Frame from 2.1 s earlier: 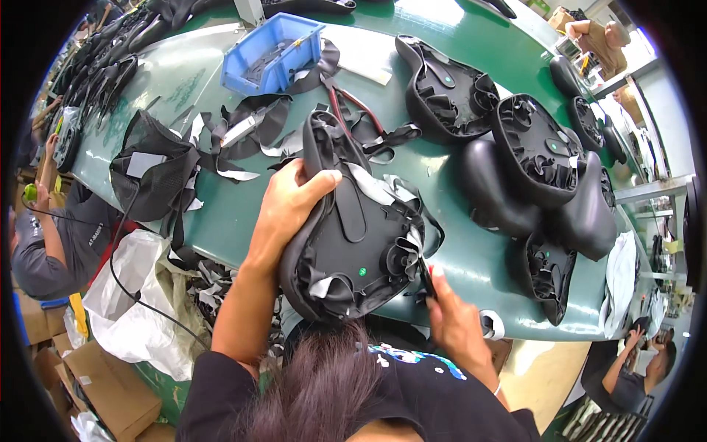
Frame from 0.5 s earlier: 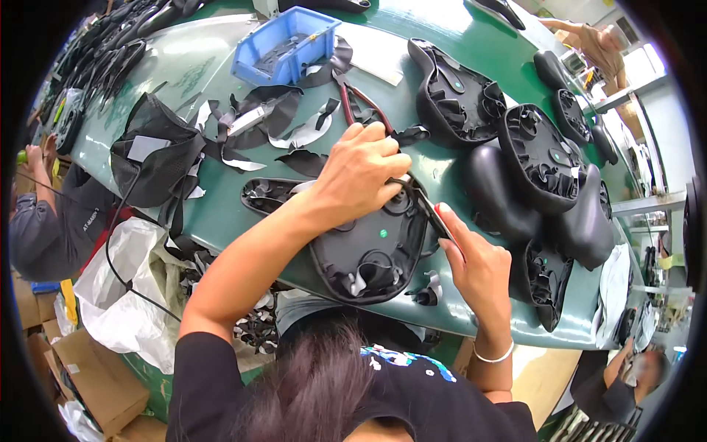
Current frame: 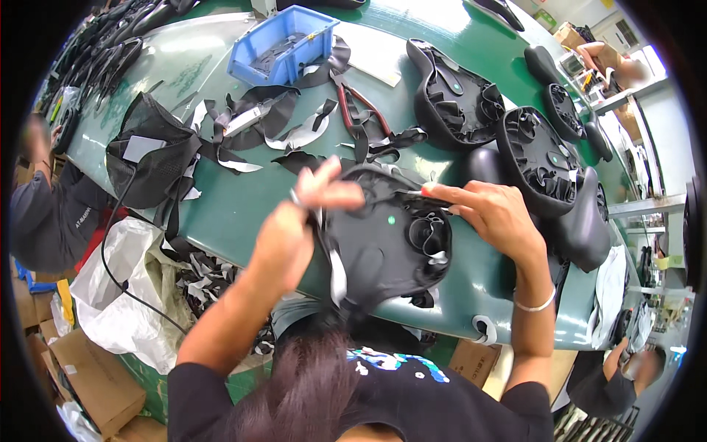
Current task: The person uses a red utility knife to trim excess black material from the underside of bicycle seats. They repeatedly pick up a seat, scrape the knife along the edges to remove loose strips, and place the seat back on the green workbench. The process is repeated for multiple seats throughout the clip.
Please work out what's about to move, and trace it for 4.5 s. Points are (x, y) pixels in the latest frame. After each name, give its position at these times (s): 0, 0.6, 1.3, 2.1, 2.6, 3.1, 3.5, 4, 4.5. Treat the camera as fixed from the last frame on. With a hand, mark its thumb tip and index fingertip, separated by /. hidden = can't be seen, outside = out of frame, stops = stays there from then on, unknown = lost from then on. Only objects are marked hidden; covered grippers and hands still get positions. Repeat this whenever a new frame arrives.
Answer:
red utility knife: (433, 197) (451, 234) (418, 323) (586, 81) (551, 91) (623, 259) (582, 367) (516, 430) (541, 345)
black bicycle seat: (381, 238) (379, 251) (359, 278) outside outside stops
black bicycle seat: (455, 97) (455, 97) (455, 97) (455, 97) (442, 107) (492, 146) (529, 258) (486, 397) hidden
black bicycle seat: (539, 160) (539, 160) (539, 160) (539, 160) (539, 160) (544, 229) (535, 357) (521, 369) hidden
black bicycle seat: (484, 171) (484, 171) (484, 171) (484, 171) (484, 171) (494, 258) (489, 355) hidden hidden
black bicycle seat: (562, 110) (562, 110) (562, 110) (562, 110) (540, 64) (620, 224) (591, 339) (501, 410) hidden
black strip of seat material: (326, 238) (387, 194) (154, 94) hidden hidden hidden hidden hidden hidden
left hand: (293, 163)/(344, 169) (363, 201)/(364, 183) (105, 111)/(97, 117) (392, 39)/(383, 44) (419, 80)/(409, 62) (482, 117)/(498, 98) (528, 232)/(555, 221) (443, 405)/(465, 403) (486, 349)/(488, 337)
right hand: (459, 209)/(434, 186) (473, 258)/(456, 220) (421, 340)/(434, 302) (572, 89)/(580, 90) (542, 95)/(546, 95) (616, 261)/(619, 252) (572, 360)/(580, 347) (501, 434)/(509, 422) (557, 347)/(541, 331)

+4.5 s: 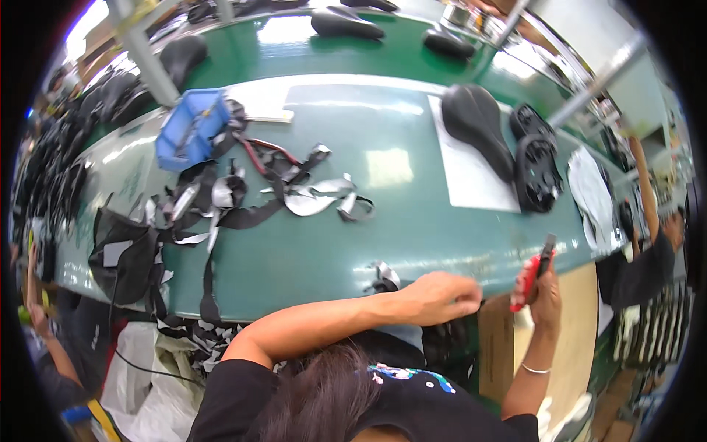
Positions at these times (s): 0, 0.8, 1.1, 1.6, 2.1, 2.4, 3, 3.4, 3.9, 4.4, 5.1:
red utility knife: (531, 277) (348, 154) (338, 159) (329, 159) (335, 158) (334, 150) (308, 182) (291, 176) (267, 168) (259, 162) (267, 177)
black bicycle seat: (346, 23) (317, 20) (320, 24) (442, 186) stops
black bicycle seat: (447, 44) (447, 44) (447, 44) (447, 44) (409, 46) (428, 102) stops
white blade case with yellow label: (268, 115) (268, 115) (268, 115) (268, 115) (268, 115) (268, 115) (268, 115) (268, 115) (268, 115) (268, 115) (294, 123)
left hand: (471, 306)/(471, 295) (353, 142)/(361, 150) (343, 139)/(352, 146) (321, 138)/(334, 144) (333, 136)/(344, 144) (318, 125)/(346, 130) (286, 140)/(315, 150) (266, 145)/(300, 153) (233, 144)/(270, 146) (220, 153)/(251, 148) (253, 137)/(263, 138)
right hand: (547, 270)/(525, 264) (350, 45)/(367, 23) (365, 47)/(378, 46) (431, 32)/(438, 29) (415, 40)/(416, 42) (456, 118)/(450, 112) (303, 137)/(292, 165) (297, 175)/(283, 169) (282, 185)/(275, 194) (253, 113)/(253, 122) (288, 121)/(299, 114)

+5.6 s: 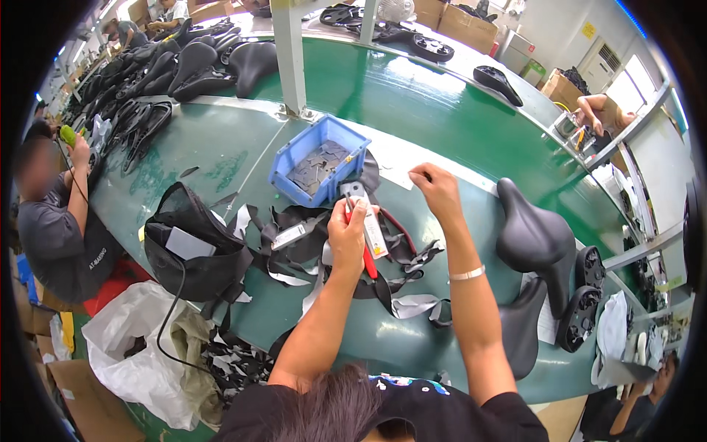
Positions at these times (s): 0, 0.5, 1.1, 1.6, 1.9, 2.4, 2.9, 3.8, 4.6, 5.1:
red utility knife: (362, 243) (345, 235) (378, 266) (336, 281) (306, 274) (379, 306) (419, 339) (402, 350) (397, 352) (375, 343)
white blade case with yellow label: (371, 227) (362, 225) (355, 208) (360, 220) stops
metal knife blade: hidden hidden (374, 218) (342, 227) (295, 224) (316, 236) stops
metal knife blade: hidden hidden hidden (361, 250) (385, 234) (408, 271) (447, 288) (430, 308) (437, 315) (437, 305)
small black knife slider: hidden hidden (428, 227) (443, 253) (453, 269) (468, 296) (457, 306) (442, 318) (451, 332) (471, 337)
left hand: (363, 202)/(365, 203) (339, 205)/(341, 205) (395, 216)/(388, 221) (366, 240)/(361, 237) (330, 231)/(309, 228) (412, 279)/(403, 277) (443, 300)/(440, 300) (432, 305)/(432, 312) (430, 321)/(422, 324) (428, 327)/(418, 315)
right hand: (414, 175)/(415, 171) (387, 172)/(395, 165) (402, 238)/(416, 220) (377, 252)/(383, 261) (401, 246)/(401, 258) (444, 301)/(439, 296) (456, 324)/(460, 314) (429, 317)/(441, 299) (440, 335)/(445, 321) (464, 335)/(461, 329)

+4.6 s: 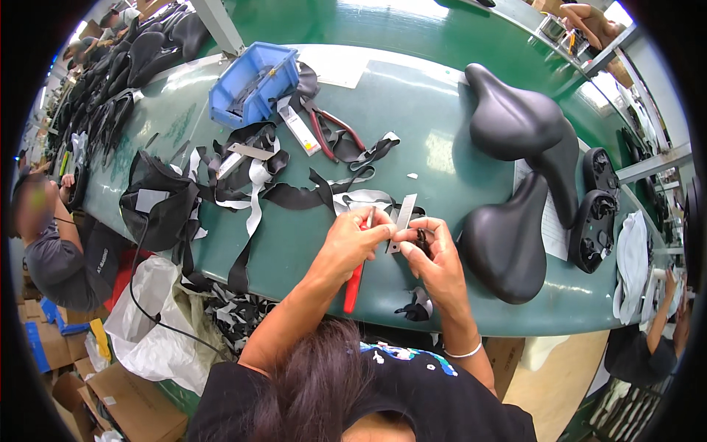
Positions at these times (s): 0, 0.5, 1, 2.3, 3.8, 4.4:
red utility knife: (358, 267) (339, 261) (349, 259) (305, 225) (571, 308) (508, 262)
black bicycle seat: (506, 245) (506, 245) (506, 245) (506, 245) (506, 245) (370, 236)
metal knife blade: (402, 219) (407, 210) (367, 206) (392, 275) hidden hidden
small black knife slider: (422, 239) (450, 245) (402, 248) hidden hidden hidden
left hand: (393, 226)/(386, 231) (400, 237)/(386, 223) (373, 211)/(372, 214) (241, 181)/(286, 180) (527, 208)/(514, 189) (333, 181)/(373, 173)
right hand: (407, 242)/(413, 225) (439, 241)/(436, 234) (392, 254)/(394, 249) (434, 285)/(429, 299) (554, 308)/(563, 288) (472, 296)/(480, 270)

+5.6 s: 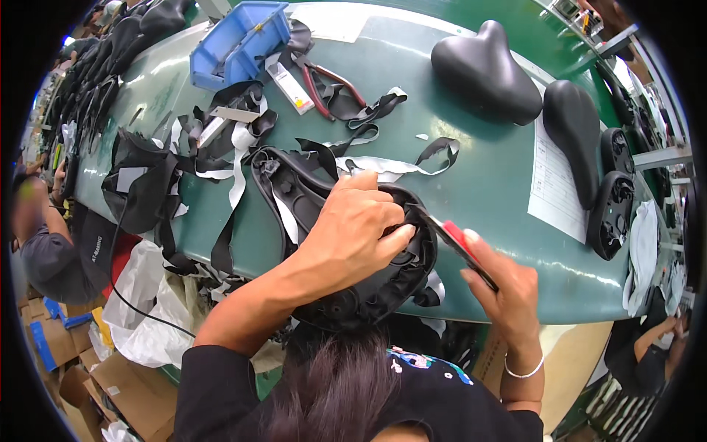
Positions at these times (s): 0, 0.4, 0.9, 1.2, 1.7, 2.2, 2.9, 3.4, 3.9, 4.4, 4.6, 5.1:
red utility knife: (462, 249) (462, 252) (450, 295) (433, 244) (440, 263) (459, 214) (479, 239) (461, 307) (556, 191) (532, 143) (381, 312) (470, 198)
black bicycle seat: (348, 249) (350, 247) (356, 253) (333, 226) (334, 242) (352, 199) (367, 257) (374, 267) (383, 184) outside stops
black bicycle seat: (486, 75) (486, 75) (486, 75) (486, 75) (486, 75) (486, 75) (486, 75) (486, 75) (486, 75) (500, 88) (384, 173) (358, 187)
black strip of seat material: (407, 221) (398, 230) (370, 209) (408, 252) (378, 198) (347, 144) (381, 194) (260, 131) (452, 243) (402, 300) stops
left hand: (411, 229)/(380, 232) (392, 248)/(351, 241) (366, 180)/(377, 194) (440, 317)/(417, 309) (324, 157)/(335, 146) (296, 100)/(330, 112) (378, 209)/(369, 193) (174, 57)/(189, 50) (342, 147)/(341, 155) (378, 160)/(398, 143) (330, 108)/(360, 119) (371, 123)/(363, 125)
right hand: (466, 275)/(475, 236) (464, 278)/(466, 239) (447, 316)/(465, 281) (441, 284)/(448, 241) (441, 286)/(455, 244) (479, 251)/(469, 211) (491, 264)/(479, 224) (448, 341)/(468, 303) (518, 202)/(532, 179) (502, 157)/(516, 119) (413, 294)/(399, 265) (480, 225)/(462, 191)

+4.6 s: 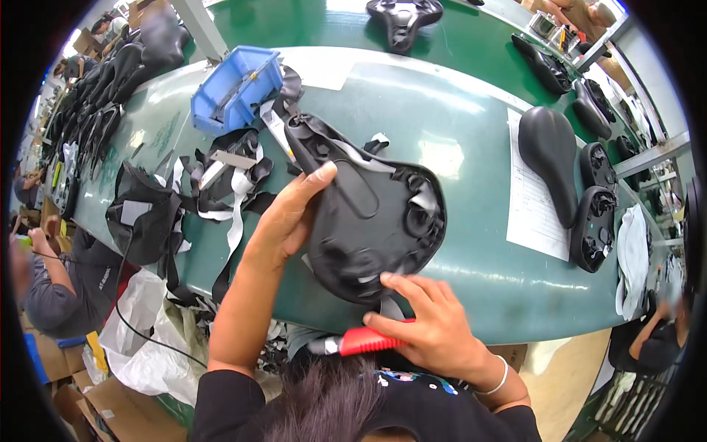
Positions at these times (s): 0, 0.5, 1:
red utility knife: (370, 338) (448, 234) (464, 288)
black bicycle seat: (370, 215) (347, 228) (330, 265)
left hand: (320, 160)/(347, 166) (355, 175)/(350, 173) (292, 221)/(292, 211)
right hand: (399, 322)/(384, 297) (460, 257)/(439, 229) (433, 308)/(458, 268)

